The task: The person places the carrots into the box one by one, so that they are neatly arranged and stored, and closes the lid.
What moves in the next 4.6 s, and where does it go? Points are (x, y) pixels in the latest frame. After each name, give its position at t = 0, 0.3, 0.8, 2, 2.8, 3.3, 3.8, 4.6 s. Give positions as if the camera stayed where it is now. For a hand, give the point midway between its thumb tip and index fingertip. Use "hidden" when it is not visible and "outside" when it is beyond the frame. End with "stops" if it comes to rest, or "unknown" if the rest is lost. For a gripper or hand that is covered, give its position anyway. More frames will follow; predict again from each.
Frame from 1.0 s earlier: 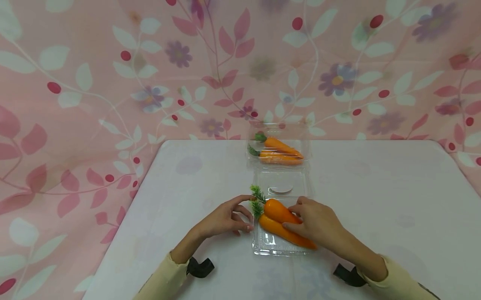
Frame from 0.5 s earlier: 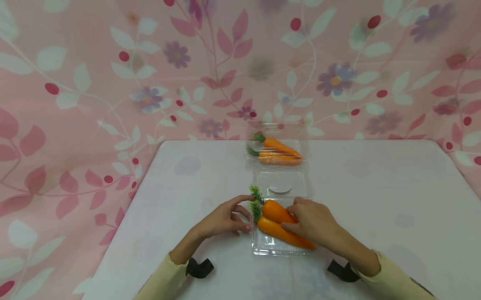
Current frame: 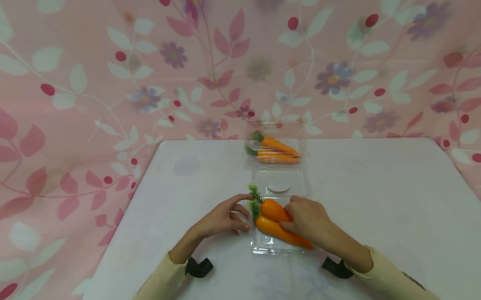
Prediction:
left hand: (252, 214) (251, 213) (250, 213) (250, 211) (250, 213) (252, 213) (251, 210) (248, 191)
right hand: (284, 226) (284, 224) (283, 225) (283, 228) (275, 231) stops

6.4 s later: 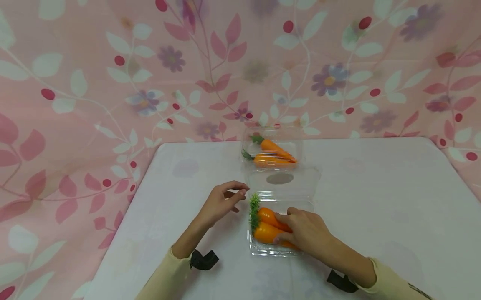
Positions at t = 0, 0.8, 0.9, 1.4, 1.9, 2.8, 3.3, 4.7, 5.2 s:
left hand: (246, 191) (247, 201) (248, 204) (247, 215) (248, 218) (248, 217) (248, 216) (247, 217) (247, 227)
right hand: (273, 231) (273, 228) (273, 227) (273, 226) (278, 230) (317, 242) (324, 225) (317, 243) (316, 245)

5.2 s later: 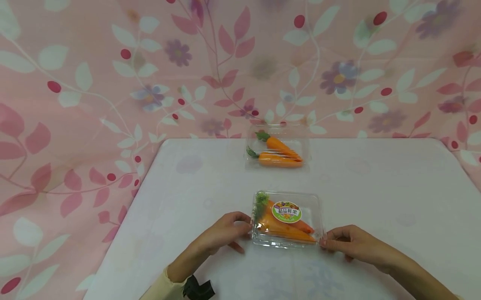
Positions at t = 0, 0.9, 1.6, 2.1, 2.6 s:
orange toy carrot with green top: (290, 220) (289, 218) (289, 217) (289, 216) (286, 207)
orange toy carrot with green top: (285, 231) (283, 231) (283, 230) (283, 228) (281, 219)
clear plastic clamshell box with label: (287, 220) (286, 219) (285, 218) (285, 216) (283, 208)
left hand: (251, 226) (255, 242) (255, 239) (253, 238) (252, 229)
right hand: (322, 247) (320, 245) (321, 245) (321, 243) (315, 233)

